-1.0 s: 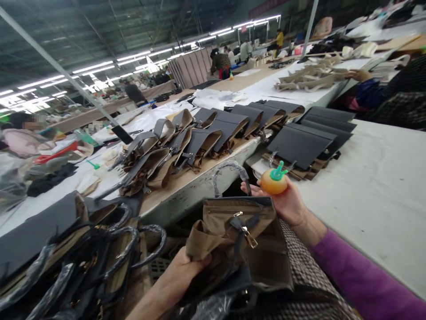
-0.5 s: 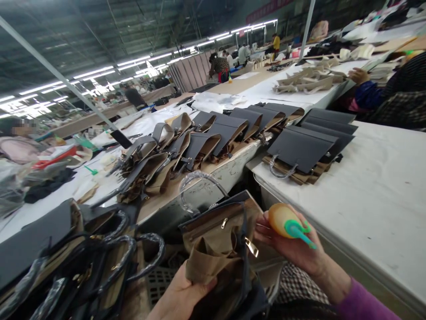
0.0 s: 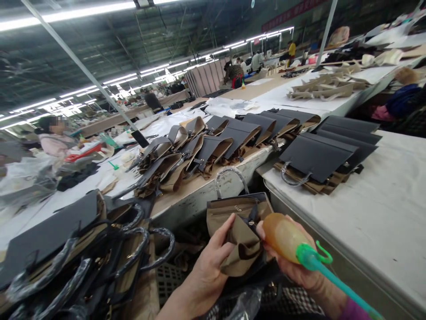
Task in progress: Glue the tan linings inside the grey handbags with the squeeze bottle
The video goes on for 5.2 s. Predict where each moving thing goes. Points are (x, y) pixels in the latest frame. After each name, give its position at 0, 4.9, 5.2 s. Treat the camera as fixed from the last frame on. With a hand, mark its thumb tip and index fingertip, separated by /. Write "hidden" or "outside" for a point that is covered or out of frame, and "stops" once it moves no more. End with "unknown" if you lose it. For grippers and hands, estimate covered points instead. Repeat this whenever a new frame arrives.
amber squeeze bottle with green nozzle: (286, 238) (359, 247) (314, 215)
grey handbag with tan lining: (240, 236) (239, 267) (235, 262)
right hand: (283, 216)/(268, 230) (364, 241)/(346, 220) (311, 217)/(314, 201)

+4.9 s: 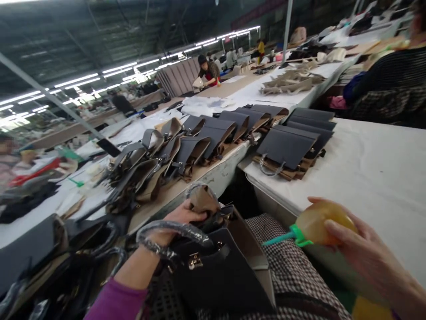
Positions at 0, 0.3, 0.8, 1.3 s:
amber squeeze bottle with green nozzle: (322, 224) (286, 202) (265, 189) (260, 190)
grey handbag with tan lining: (223, 267) (220, 262) stops
left hand: (210, 216)/(212, 205) (218, 210)/(220, 203) (219, 207)/(223, 204) (221, 209)/(224, 205)
right hand: (324, 218)/(311, 202) (283, 204)/(286, 189) (260, 193)/(265, 180) (255, 194)/(260, 182)

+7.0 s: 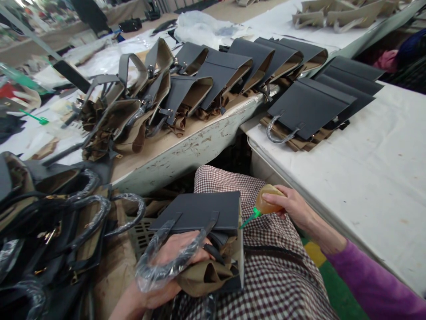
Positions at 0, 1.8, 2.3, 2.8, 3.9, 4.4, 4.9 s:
amber squeeze bottle with green nozzle: (269, 200) (300, 213) (274, 230) (256, 197) (293, 189) (277, 178) (273, 177)
grey handbag with tan lining: (201, 233) (208, 190) (196, 242) (193, 226) hidden (202, 230) (204, 229)
left hand: (209, 260)/(213, 273) (147, 180)/(154, 170) (168, 228)/(170, 211) (194, 238)/(205, 215) unknown
right hand: (263, 194)/(265, 196) (306, 204)/(282, 205) (284, 218)/(262, 217) (263, 187)/(244, 188) (294, 189)/(287, 172) (266, 185)/(276, 158) (260, 186)/(270, 160)

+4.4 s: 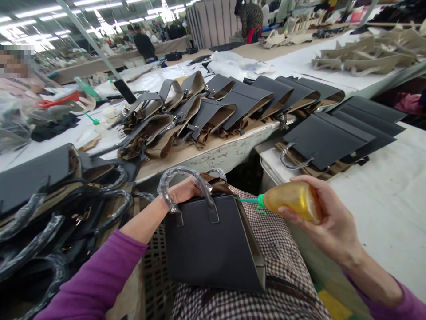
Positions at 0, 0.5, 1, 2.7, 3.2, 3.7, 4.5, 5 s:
amber squeeze bottle with green nozzle: (292, 201) (288, 199) (291, 209) (301, 248) (320, 234) (303, 224) (291, 224) (293, 226)
grey handbag with tan lining: (212, 240) (212, 240) (212, 239) (214, 242) (219, 240) (225, 238) (224, 242) (222, 244)
left hand: (210, 194)/(204, 194) (213, 185)/(206, 192) (214, 188)/(205, 194) (215, 199)/(210, 201) unknown
right hand: (280, 206)/(292, 182) (275, 205)/(286, 183) (278, 216)/(285, 191) (288, 250)/(289, 230) (316, 227)/(311, 225) (297, 222)/(304, 212) (283, 225)/(287, 213) (285, 226)/(290, 214)

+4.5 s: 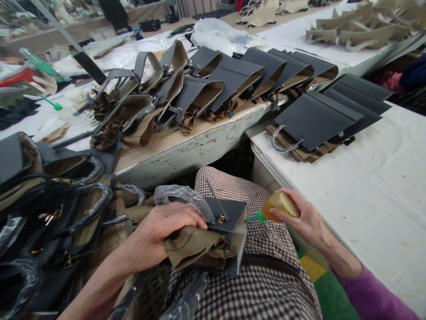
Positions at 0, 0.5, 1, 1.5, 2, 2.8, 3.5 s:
amber squeeze bottle with green nozzle: (279, 206) (281, 207) (282, 216) (283, 216) (283, 216) (285, 234) (290, 248)
left hand: (196, 235)/(200, 237) (198, 245)/(202, 245) (198, 266)/(205, 260) (198, 271)/(205, 268) (199, 270)/(208, 265) (200, 266)/(209, 263) (199, 266)/(206, 260)
right hand: (272, 208)/(275, 196) (273, 208)/(279, 196) (276, 217)/(281, 204) (275, 216)/(282, 205) (277, 210)/(280, 207) (279, 227)/(275, 225) (287, 241)/(277, 246)

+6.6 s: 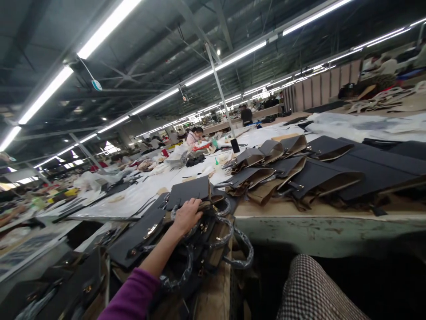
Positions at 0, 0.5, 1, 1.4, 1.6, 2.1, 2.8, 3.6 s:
grey handbag with tan lining: (190, 194) (160, 180) outside hidden hidden outside outside outside
left hand: (199, 212)/(201, 206) (157, 168)/(159, 171) outside outside outside (323, 254)/(332, 251) (341, 306)/(332, 292) outside

